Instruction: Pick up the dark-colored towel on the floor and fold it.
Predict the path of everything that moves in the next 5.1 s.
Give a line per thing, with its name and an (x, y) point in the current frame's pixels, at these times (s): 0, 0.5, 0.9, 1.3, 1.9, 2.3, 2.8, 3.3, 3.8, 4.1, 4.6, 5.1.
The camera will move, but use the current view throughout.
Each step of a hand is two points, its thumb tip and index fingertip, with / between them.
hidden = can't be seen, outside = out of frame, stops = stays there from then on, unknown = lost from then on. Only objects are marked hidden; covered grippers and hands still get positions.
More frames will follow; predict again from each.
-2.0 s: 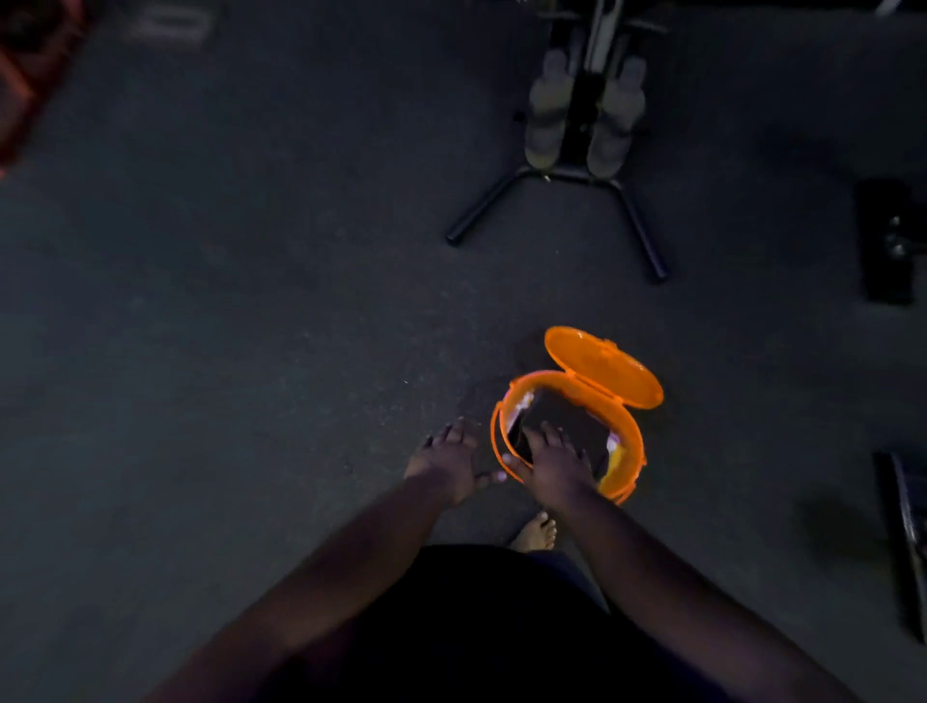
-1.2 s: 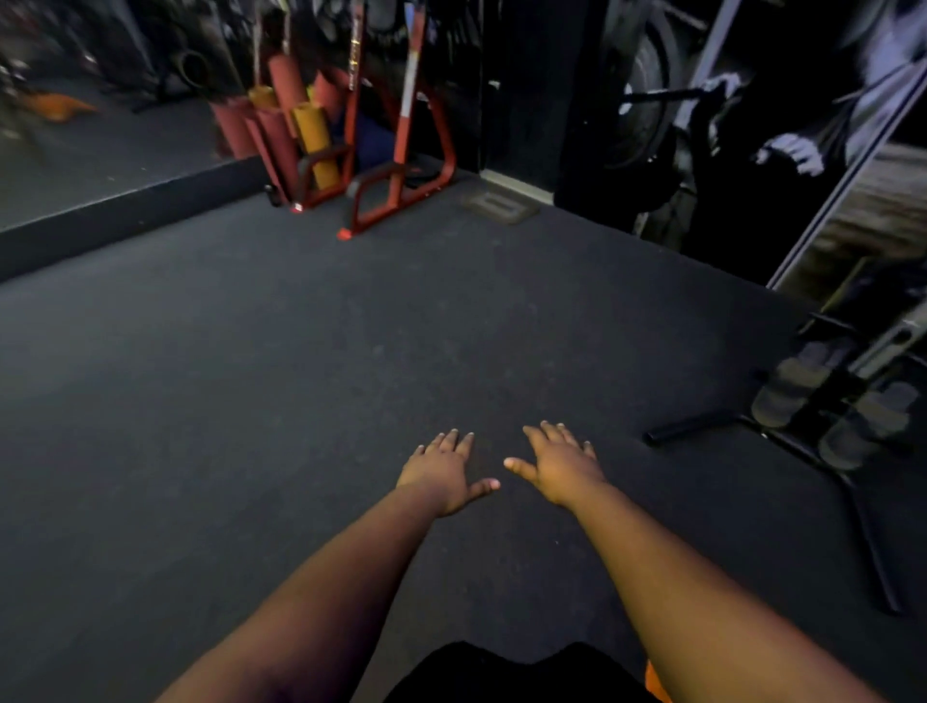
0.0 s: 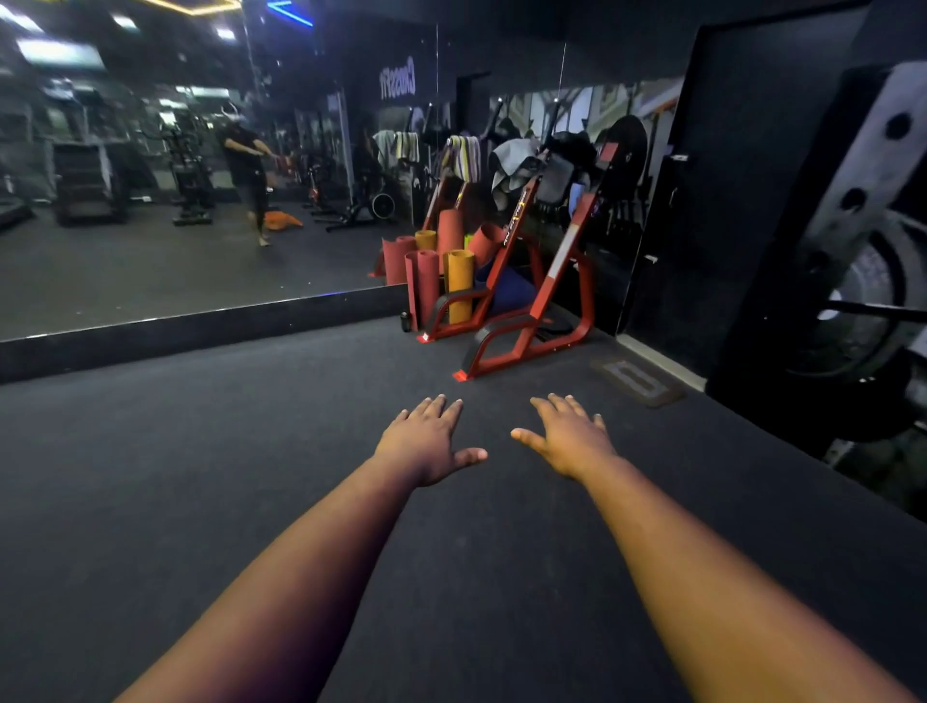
gray towel with black trim: (516, 170) (516, 170) (516, 170) (516, 170) (516, 170) (516, 170) (512, 158) (510, 160) (496, 167) (494, 166) (475, 171) (462, 190)
left hand: (485, 451)/(456, 396) (470, 320)/(452, 289) (475, 268)/(458, 247) (463, 238)/(451, 222) (475, 211)/(468, 198) (480, 197)/(475, 185) (482, 185)/(480, 175) (484, 187)/(482, 177) (488, 202)/(485, 191) (487, 204)/(484, 192) (463, 215)/(467, 202) (452, 221)/(460, 207)
right hand: (514, 428)/(538, 397) (491, 311)/(508, 295) (487, 261)/(499, 251) (474, 237)/(486, 229) (486, 213)/(496, 206) (496, 196)/(505, 189) (498, 177)/(509, 169) (507, 178)/(510, 180) (513, 198)/(518, 201) (509, 199)/(513, 203) (480, 215)/(484, 219) (468, 220)/(470, 225)

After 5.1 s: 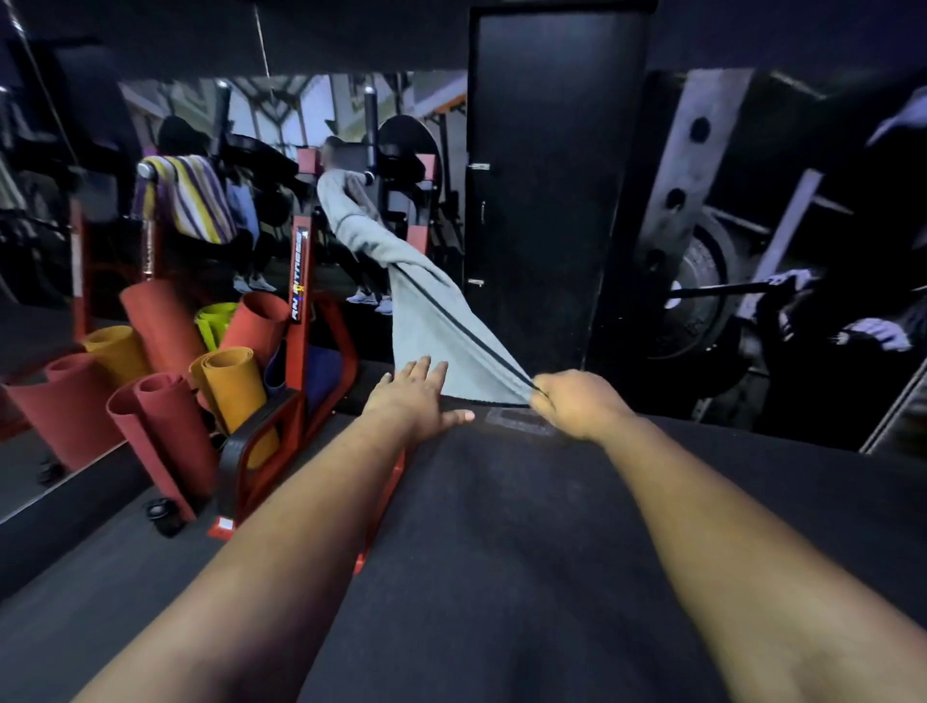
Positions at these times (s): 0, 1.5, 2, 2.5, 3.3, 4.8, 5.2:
gray towel with black trim: (430, 315) outside hidden hidden hidden hidden hidden
left hand: (475, 412)/(443, 357) outside unknown
right hand: (533, 400)/(548, 412) outside unknown

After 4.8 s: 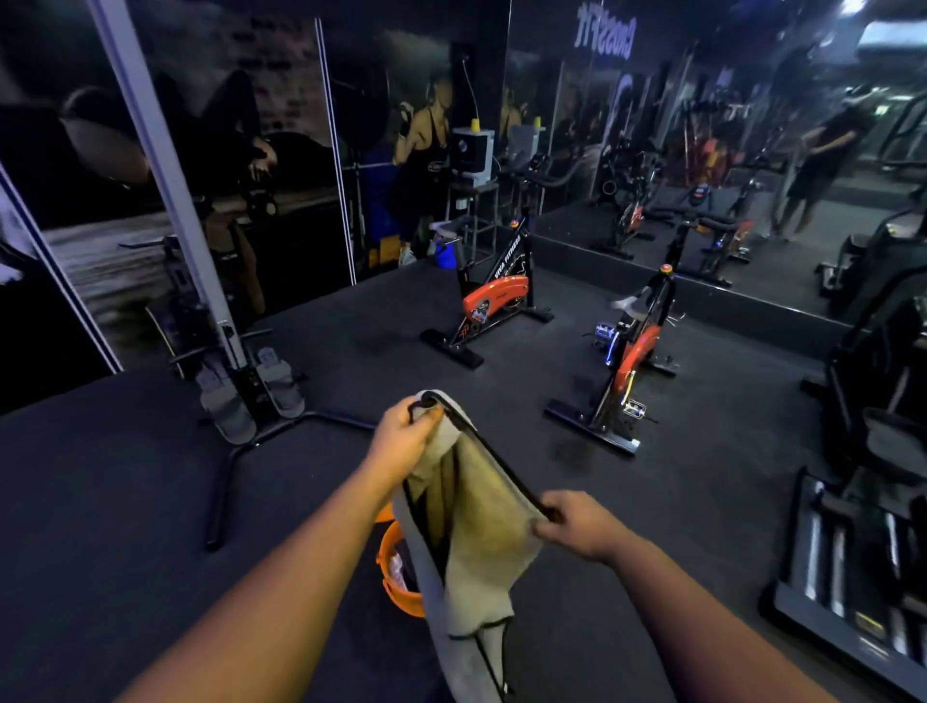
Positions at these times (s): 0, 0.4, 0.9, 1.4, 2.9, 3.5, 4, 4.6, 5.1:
gray towel with black trim: (466, 536) (477, 520) (458, 554) (468, 570) (448, 495) (465, 499) (495, 479) (495, 492) (461, 517)
left hand: (440, 412)/(443, 410) (417, 405)/(418, 411) (433, 429)/(444, 439) (486, 458)/(479, 426) (355, 314)/(370, 311) (454, 413)/(445, 370) (492, 309)/(489, 312) (469, 466)/(481, 456) (430, 429)/(447, 438)
right hand: (531, 522)/(549, 526) (562, 480)/(577, 495) (516, 431)/(518, 443) (481, 434)/(482, 440) (525, 408)/(543, 398) (534, 343)/(547, 344) (478, 406)/(474, 398) (524, 364)/(503, 396) (514, 469)/(518, 475)

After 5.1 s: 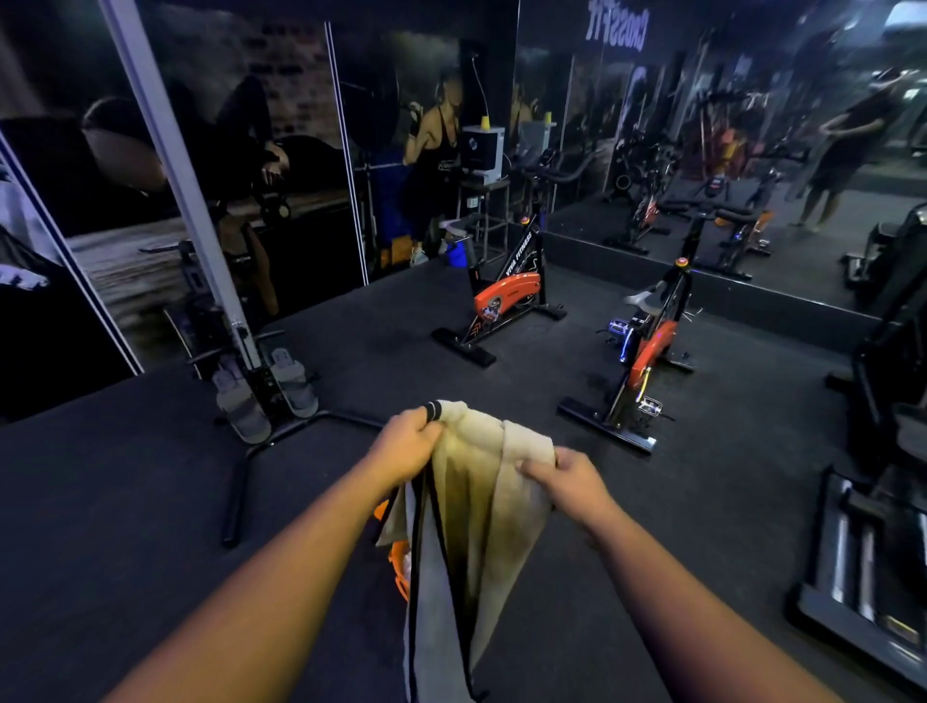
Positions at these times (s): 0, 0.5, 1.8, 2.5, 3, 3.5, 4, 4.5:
gray towel with black trim: (466, 515) (488, 494) (491, 489) (464, 511) (467, 487) (484, 453) (478, 458) (467, 489)
left hand: (434, 426)/(451, 434) (453, 432)/(448, 408) (429, 421)/(445, 431) (416, 399)/(415, 408) (412, 379)/(389, 378) (413, 404)/(405, 383) (411, 363)/(398, 365) (414, 382)/(400, 392)
right hand: (520, 467)/(524, 472) (514, 421)/(523, 404) (562, 397)/(561, 375) (541, 437)/(539, 429) (557, 401)/(557, 398) (574, 382)/(582, 380) (581, 352)/(594, 341) (566, 382)/(574, 385)

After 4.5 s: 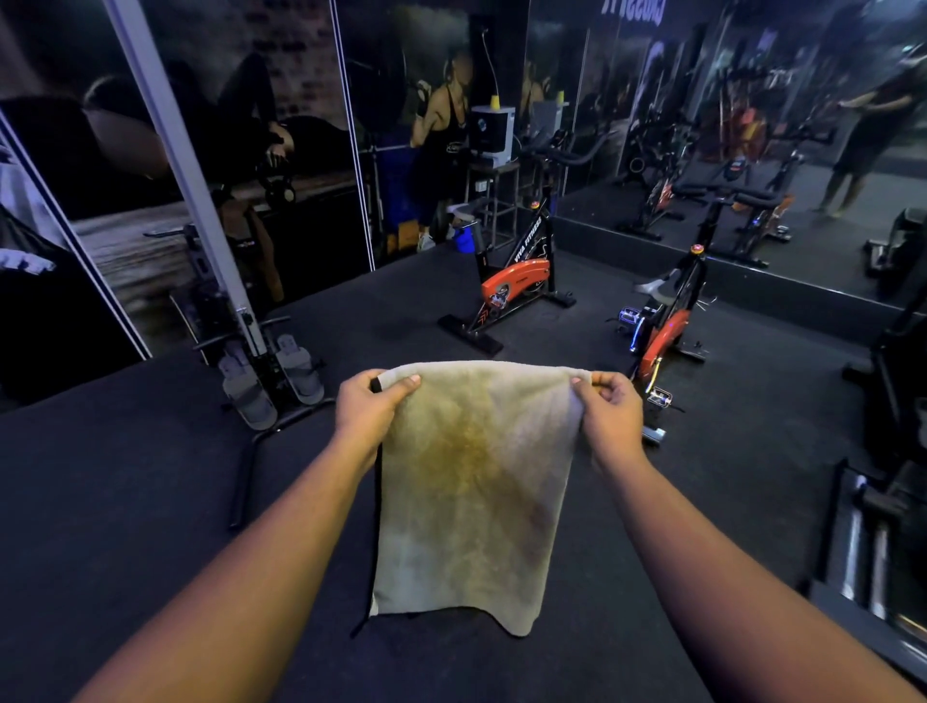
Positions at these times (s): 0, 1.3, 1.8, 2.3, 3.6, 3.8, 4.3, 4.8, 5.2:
gray towel with black trim: (471, 490) (474, 461) (491, 421) (460, 513) (514, 459) (491, 458) (468, 528) (468, 568) (472, 567)
left hand: (416, 378)/(402, 388) (464, 357)/(457, 329) (477, 449)/(476, 434) (482, 472)/(438, 399) (504, 409)/(508, 426) (464, 405)/(474, 421) (424, 463)/(416, 472) (438, 532)/(414, 526) (457, 542)/(445, 515)
right hand: (576, 379)/(584, 382) (510, 407)/(522, 380) (516, 293)/(506, 307) (501, 484)/(527, 424) (582, 442)/(538, 487) (538, 429)/(519, 456) (490, 459)/(495, 464) (483, 515)/(486, 499) (462, 521)/(459, 495)

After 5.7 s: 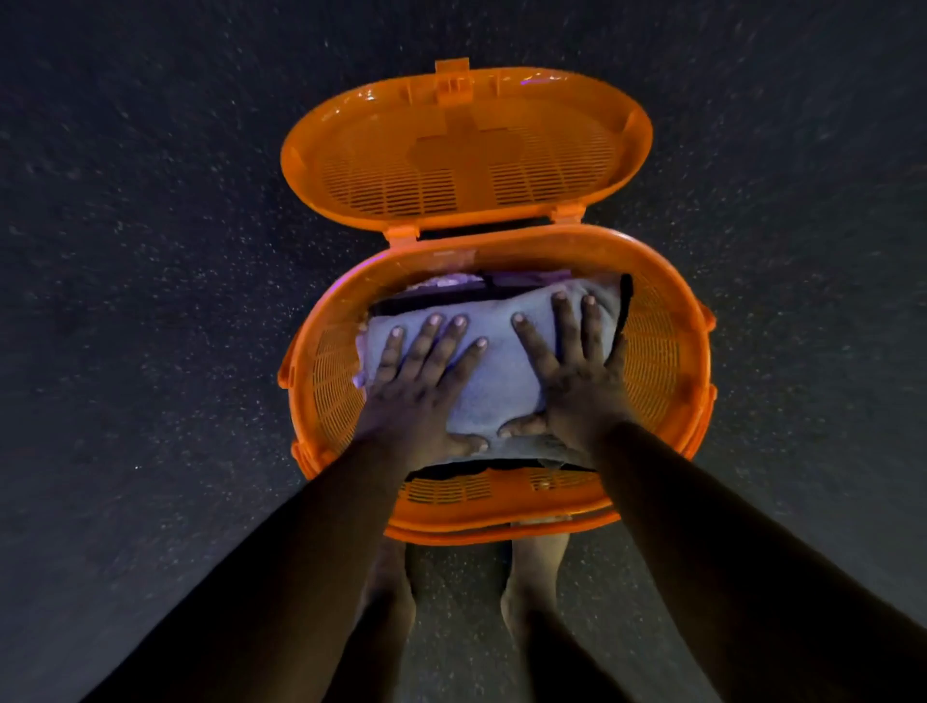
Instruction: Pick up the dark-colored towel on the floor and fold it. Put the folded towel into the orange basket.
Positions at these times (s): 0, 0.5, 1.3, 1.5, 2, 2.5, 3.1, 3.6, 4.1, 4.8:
gray towel with black trim: (495, 377) (493, 379) (482, 344) (482, 344) (482, 344) hidden hidden hidden hidden hidden
left hand: (477, 442)/(470, 337) (478, 443)/(469, 342) outside/(360, 544) unknown
right hand: (498, 429)/(525, 316) (495, 425)/(524, 320) outside/(620, 482) unknown

